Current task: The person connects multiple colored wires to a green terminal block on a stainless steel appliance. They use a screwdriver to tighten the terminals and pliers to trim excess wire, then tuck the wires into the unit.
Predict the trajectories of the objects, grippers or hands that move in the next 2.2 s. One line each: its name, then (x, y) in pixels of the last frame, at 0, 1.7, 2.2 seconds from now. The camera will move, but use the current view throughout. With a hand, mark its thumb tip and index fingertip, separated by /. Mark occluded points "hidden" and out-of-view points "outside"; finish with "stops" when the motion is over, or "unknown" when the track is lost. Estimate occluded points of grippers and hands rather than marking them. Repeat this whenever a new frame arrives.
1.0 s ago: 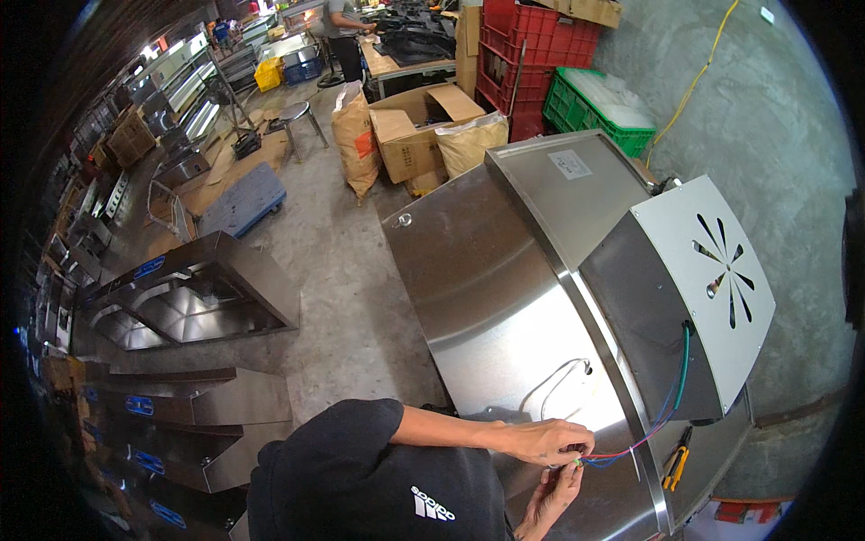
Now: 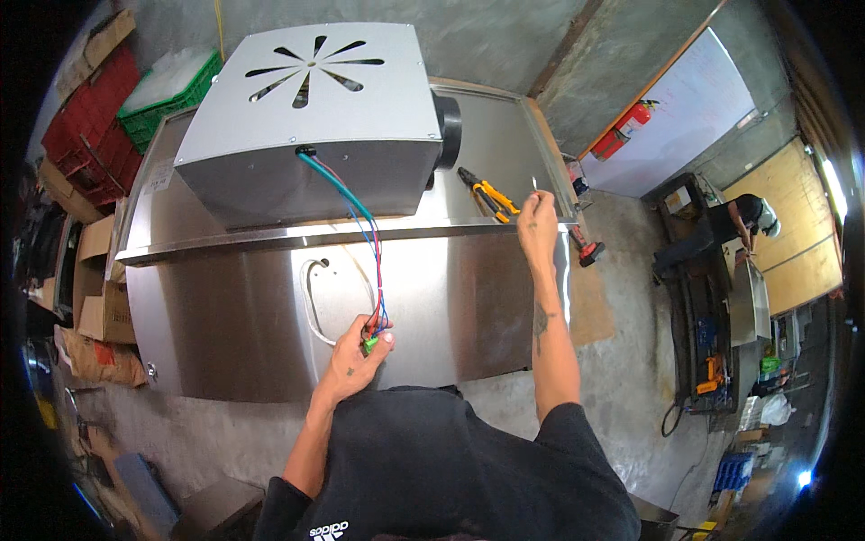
left hand: (388, 334)/(386, 330) (364, 315)/(362, 314) (370, 324)/(361, 320)
right hand: (529, 197)/(534, 196) (584, 282)/(588, 284) (606, 270)/(610, 267)

